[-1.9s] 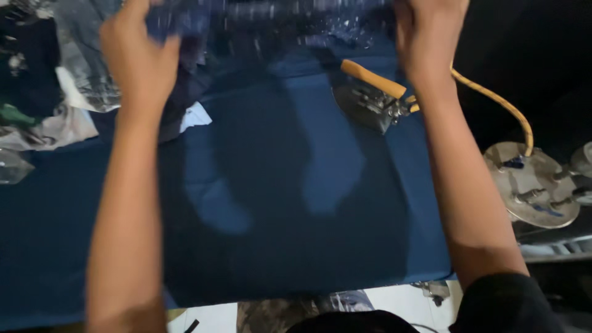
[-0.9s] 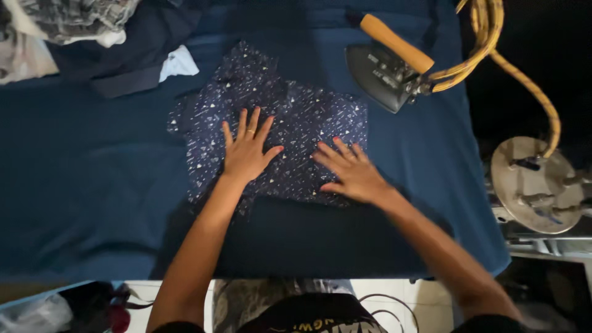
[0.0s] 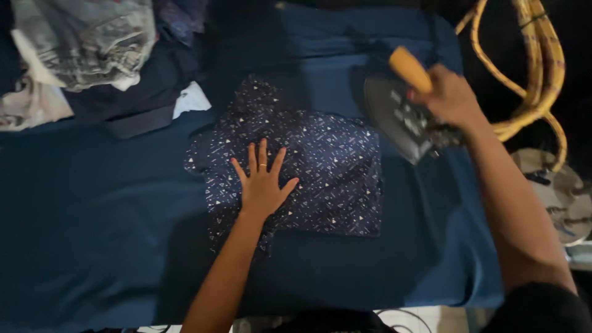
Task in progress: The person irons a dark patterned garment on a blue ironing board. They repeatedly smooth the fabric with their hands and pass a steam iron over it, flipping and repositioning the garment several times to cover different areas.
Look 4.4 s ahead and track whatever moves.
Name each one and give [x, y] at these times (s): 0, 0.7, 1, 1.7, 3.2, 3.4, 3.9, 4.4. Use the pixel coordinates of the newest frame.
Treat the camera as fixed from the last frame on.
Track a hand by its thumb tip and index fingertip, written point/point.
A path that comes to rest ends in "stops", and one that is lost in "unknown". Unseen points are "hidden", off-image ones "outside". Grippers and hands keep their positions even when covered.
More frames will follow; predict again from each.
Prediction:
steam iron with wooden handle: [409, 109] [327, 156] [297, 137] [274, 137] [286, 204] [267, 203] [299, 228] [365, 150]
left hand: [297, 180]/[282, 148] [242, 166]/[225, 141] [227, 164]/[219, 144] [206, 154]/[205, 143] [227, 231]/[207, 223] [207, 220]/[199, 216] [237, 193]/[205, 174] [247, 195]/[214, 174]
right hand: [413, 94]/[428, 82] [324, 140]/[325, 124] [294, 112]/[308, 109] [266, 117]/[273, 105] [279, 194]/[283, 173] [256, 195]/[271, 171] [289, 219]/[304, 195] [360, 131]/[384, 121]

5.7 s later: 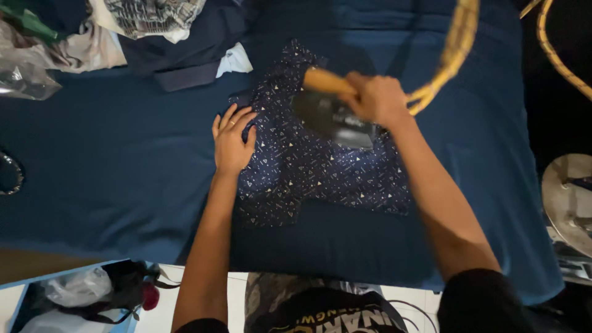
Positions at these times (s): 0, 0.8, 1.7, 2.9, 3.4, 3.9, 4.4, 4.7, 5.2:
steam iron with wooden handle: [339, 111] [321, 65] [298, 106] [279, 116] [326, 173] [296, 164] [388, 148] [400, 158] [396, 130]
left hand: [253, 128]/[254, 114] [252, 122]/[255, 112] [248, 116]/[241, 91] [217, 102]/[203, 80] [226, 104]/[220, 84] [229, 115]/[213, 92] [258, 139]/[262, 121] [256, 137]/[260, 120] [253, 133]/[254, 121]
right hand: [341, 97]/[351, 83] [316, 38]/[334, 31] [291, 91]/[302, 78] [278, 101]/[293, 90] [335, 166]/[334, 151] [302, 153]/[301, 136] [400, 136]/[414, 123] [411, 154]/[410, 138] [418, 113]/[429, 112]

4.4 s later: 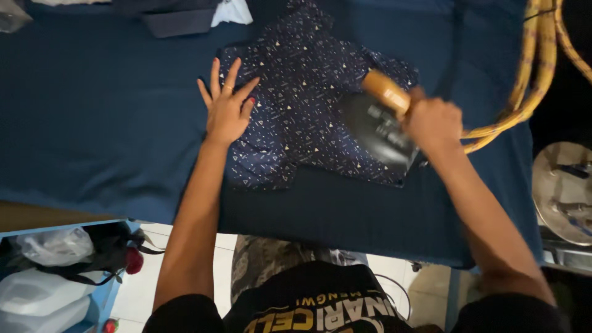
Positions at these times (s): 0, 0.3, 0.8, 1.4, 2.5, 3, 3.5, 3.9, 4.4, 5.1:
steam iron with wooden handle: [386, 122] [397, 134] [395, 105] [379, 74] [323, 25] [334, 91] [309, 79] [283, 93] [317, 135] [289, 122]
left hand: [253, 102]/[259, 83] [251, 100]/[256, 82] [248, 95]/[250, 82] [248, 96]/[245, 81] [247, 98]/[246, 85] [238, 89]/[234, 65] [230, 91]/[225, 61] [220, 84]/[218, 61] [240, 76]/[233, 58] [230, 75]/[241, 66]
right hand: [399, 111]/[415, 98] [408, 130]/[409, 114] [419, 88]/[430, 89] [393, 52]/[406, 43] outside [347, 79]/[338, 66] [318, 66]/[310, 53] [278, 76]/[281, 52] [329, 119]/[319, 109] [296, 102]/[296, 87]

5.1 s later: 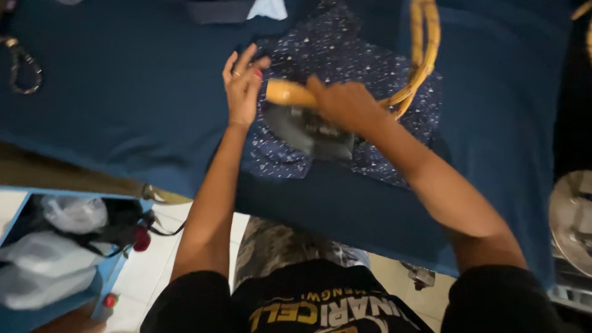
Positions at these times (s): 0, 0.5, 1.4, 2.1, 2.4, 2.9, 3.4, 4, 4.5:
steam iron with wooden handle: [309, 120] [397, 147] [403, 110] [369, 92] [354, 74] [329, 35] [344, 81] [309, 69] [339, 141]
left hand: [260, 70]/[270, 63] [271, 95]/[286, 88] [263, 95]/[276, 83] [265, 89]/[273, 78] [263, 88]/[272, 76] [267, 92]/[274, 80] [267, 91]/[272, 77] [261, 82]/[251, 53] [250, 71]/[235, 44]
right hand: [317, 102]/[319, 88] [423, 137]/[426, 119] [424, 97]/[440, 68] [376, 76]/[387, 63] [356, 56]/[374, 51] [333, 8]/[351, 8] [347, 67]/[359, 55] [308, 49]/[327, 45] [342, 136]/[350, 123]

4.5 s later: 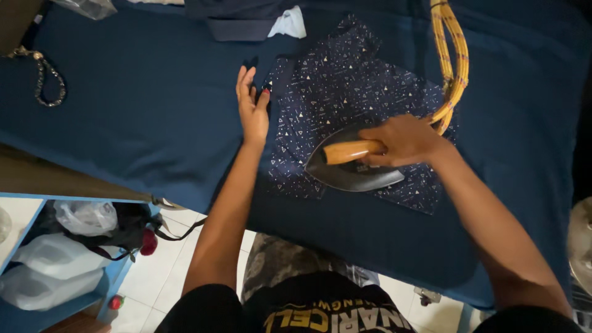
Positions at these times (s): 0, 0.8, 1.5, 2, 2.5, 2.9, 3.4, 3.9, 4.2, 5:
steam iron with wooden handle: [356, 161] [323, 163] [393, 180] [456, 108] [427, 138] [416, 103] [383, 78] [368, 53] [369, 56] [334, 76]
left hand: [267, 86]/[253, 60] [258, 79]/[261, 57] [299, 120]/[300, 103] [292, 114]/[296, 104] [285, 98]/[287, 88] [283, 101]/[286, 90] [286, 102]/[288, 90] [287, 101]/[289, 88] [285, 93]/[287, 82] [271, 84]/[278, 79]
right hand: [360, 156]/[368, 142] [322, 156]/[333, 140] [400, 166]/[425, 157] [465, 86]/[495, 87] [431, 125]/[455, 117] [416, 90]/[441, 84] [385, 56]/[411, 56] [374, 29]/[397, 31] [373, 33]/[386, 31] [345, 57]/[351, 48]

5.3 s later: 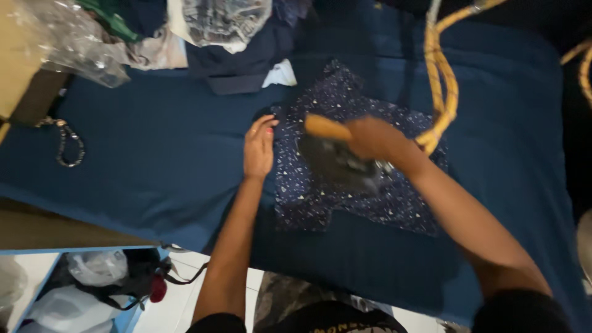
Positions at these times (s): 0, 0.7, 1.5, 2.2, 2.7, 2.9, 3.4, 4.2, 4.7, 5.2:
steam iron with wooden handle: [340, 155] [328, 173] [429, 162] [430, 175] [426, 144] [416, 149] [381, 141] [346, 134] [341, 144] [320, 156]
left hand: [269, 126]/[275, 120] [277, 135]/[274, 115] [285, 152]/[283, 131] [293, 145]/[296, 118] [281, 134]/[283, 124] [281, 134]/[282, 125] [282, 133]/[283, 121] [266, 124]/[257, 98] [266, 123]/[270, 108] [265, 124]/[275, 119]
right hand: [350, 139]/[344, 134] [337, 156]/[332, 147] [449, 160]/[439, 142] [454, 165]/[460, 157] [444, 130]/[443, 114] [433, 133]/[437, 121] [394, 124]/[395, 106] [355, 113]/[357, 102] [356, 131]/[345, 121] [331, 142]/[333, 129]

